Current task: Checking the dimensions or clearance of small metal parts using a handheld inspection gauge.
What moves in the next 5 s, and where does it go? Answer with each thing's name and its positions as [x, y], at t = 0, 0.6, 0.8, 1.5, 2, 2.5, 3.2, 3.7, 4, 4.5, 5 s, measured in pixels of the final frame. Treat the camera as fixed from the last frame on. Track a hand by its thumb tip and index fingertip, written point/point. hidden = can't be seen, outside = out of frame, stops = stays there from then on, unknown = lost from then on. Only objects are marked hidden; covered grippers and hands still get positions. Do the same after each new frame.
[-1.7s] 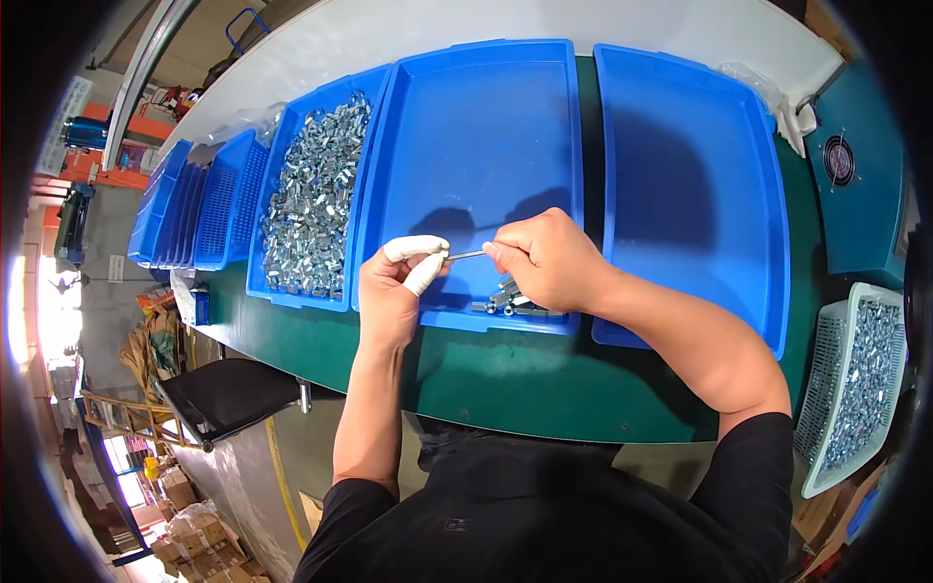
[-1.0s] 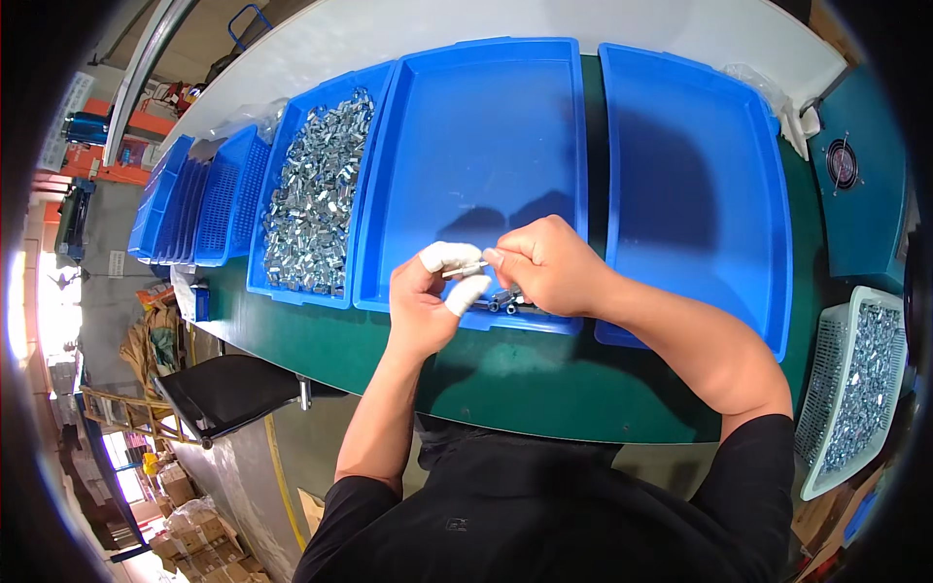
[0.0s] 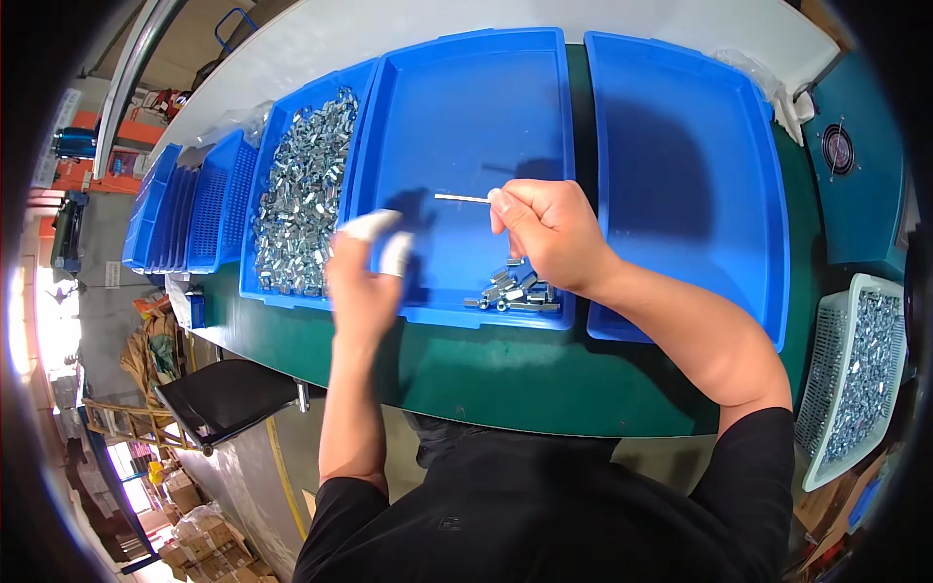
thin steel pin gauge: [465, 198] [460, 209] [459, 241] [465, 236] [468, 266] [455, 226] [451, 224] [468, 245] [468, 278] [455, 238] [458, 213]
small silver metal sleeve: hidden [439, 238] [431, 245] [440, 243] [461, 270] hidden hidden hidden hidden hidden hidden
small silver metal sleeve: hidden hidden hidden hidden hidden hidden [468, 249] [445, 251] [462, 279] hidden hidden
left hand: [401, 239]/[389, 217] [442, 240]/[450, 222] [421, 240]/[421, 225] [432, 245]/[425, 228] [466, 270]/[459, 260] [329, 240]/[316, 232] [469, 262]/[465, 246] [461, 255]/[458, 235] [476, 276]/[463, 274] [364, 240]/[363, 236] [496, 274]/[490, 256]
right hand: [493, 198]/[505, 235] [489, 204]/[504, 240] [482, 230]/[504, 255] [487, 224]/[503, 249] [480, 256]/[506, 281] [478, 218]/[498, 248] [477, 215]/[494, 246] [486, 238]/[510, 256] [484, 260]/[513, 282] [480, 229]/[503, 257] [481, 206]/[499, 243]

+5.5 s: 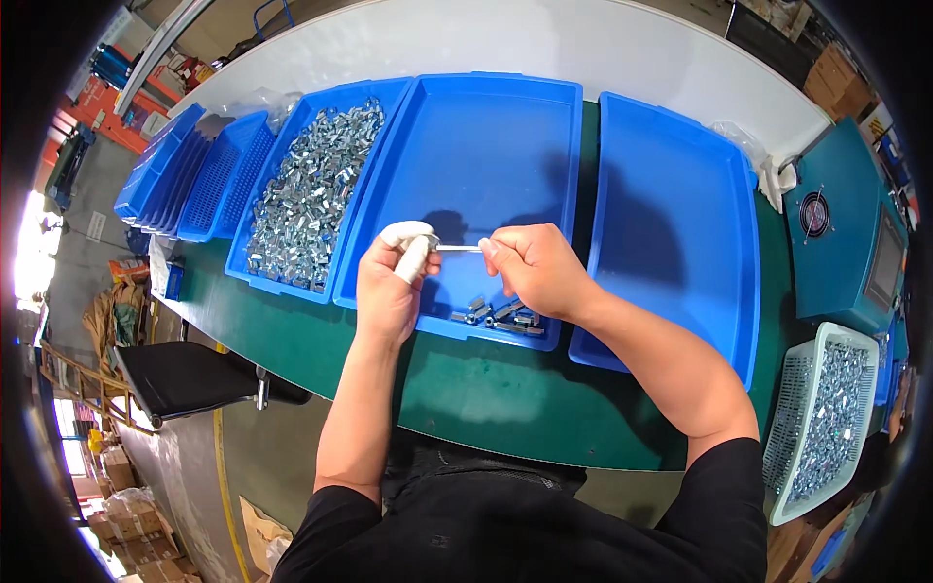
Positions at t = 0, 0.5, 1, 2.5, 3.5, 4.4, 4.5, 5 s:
thin steel pin gauge: [461, 248] [470, 266] [459, 263] [459, 254] [454, 255] [450, 243] stops
small silver metal sleeve: [432, 246] [462, 268] [427, 265] hidden hidden hidden hidden hidden
left hand: [420, 237]/[420, 224] [464, 271]/[460, 261] [422, 263]/[418, 253] [435, 264]/[436, 248] [348, 233]/[353, 225] [451, 320]/[449, 292] [453, 317]/[449, 291] [451, 303]/[447, 289]
right hand: [486, 239]/[500, 271] [485, 262]/[501, 279] [481, 254]/[499, 289] [485, 248]/[501, 270] [474, 249]/[491, 282] [480, 239]/[489, 269] stops

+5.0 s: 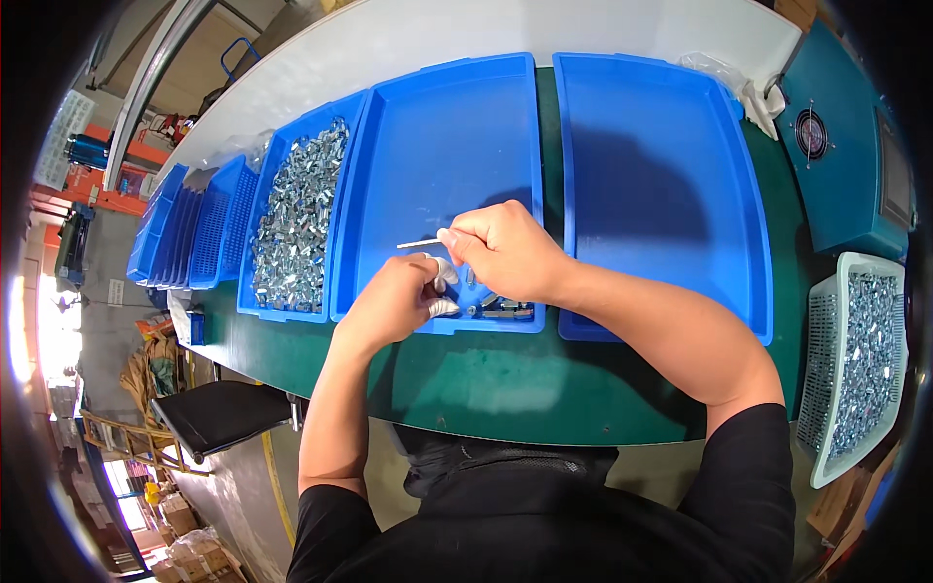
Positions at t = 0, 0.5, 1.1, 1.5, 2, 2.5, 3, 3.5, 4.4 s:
thin steel pin gauge: [421, 243] [424, 246] [441, 270] [431, 287] [426, 247] [429, 222] [429, 257] [443, 268] [437, 218]
small silver metal sleeve: hidden hidden hidden hidden hidden [464, 274] [412, 258] [439, 270] hidden
left hand: [446, 301]/[438, 288] [434, 284]/[436, 273] [432, 280]/[427, 266] [443, 290]/[435, 278] [314, 246]/[300, 239] [458, 281]/[466, 264] [393, 254]/[398, 241] [434, 271]/[430, 265] [463, 273]/[469, 248]
right hand: [447, 231]/[463, 259] [448, 237]/[468, 263] [457, 264]/[480, 277] [447, 274]/[476, 299] [447, 235]/[476, 266] [449, 211]/[483, 261] [445, 248]/[491, 274] [442, 257]/[480, 286] [459, 200]/[482, 249]

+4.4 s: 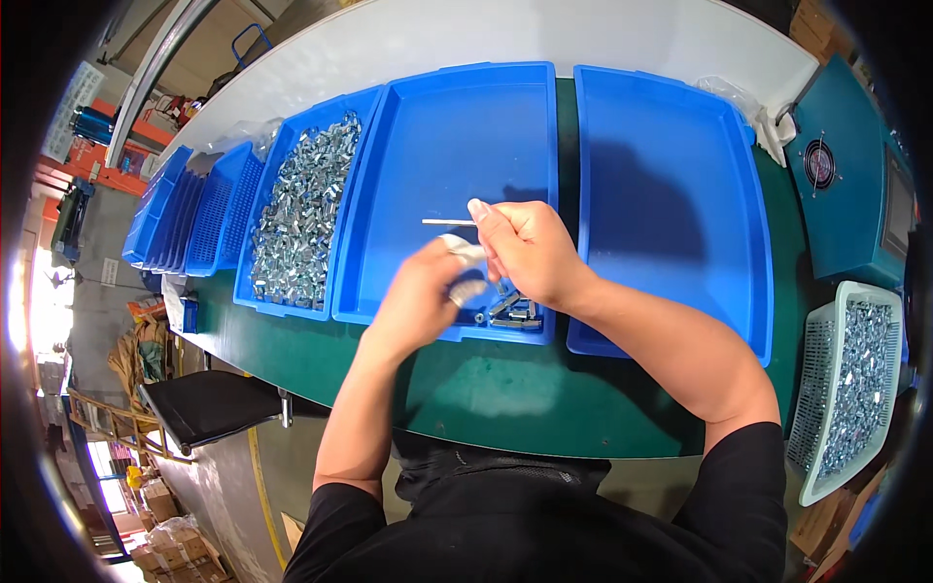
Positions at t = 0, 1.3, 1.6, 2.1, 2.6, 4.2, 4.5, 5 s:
thin steel pin gauge: [450, 222] [452, 270] [444, 273] [442, 258] [441, 239] [447, 272] [446, 242] [455, 200]
small silver metal sleeve: hidden hidden hidden hidden [479, 297] [438, 274] hidden hidden
left hand: [470, 279]/[477, 254] [444, 273]/[443, 261] [446, 278]/[442, 267] [318, 239]/[298, 230] [477, 314]/[477, 291] [454, 280]/[440, 260] [332, 246]/[328, 242] [490, 319]/[490, 293]
right hand: [474, 205]/[493, 257] [458, 262]/[494, 279] [454, 254]/[490, 293] [457, 235]/[491, 277] [460, 218]/[487, 266] [454, 260]/[491, 296] [462, 225]/[493, 271] [481, 183]/[494, 238]

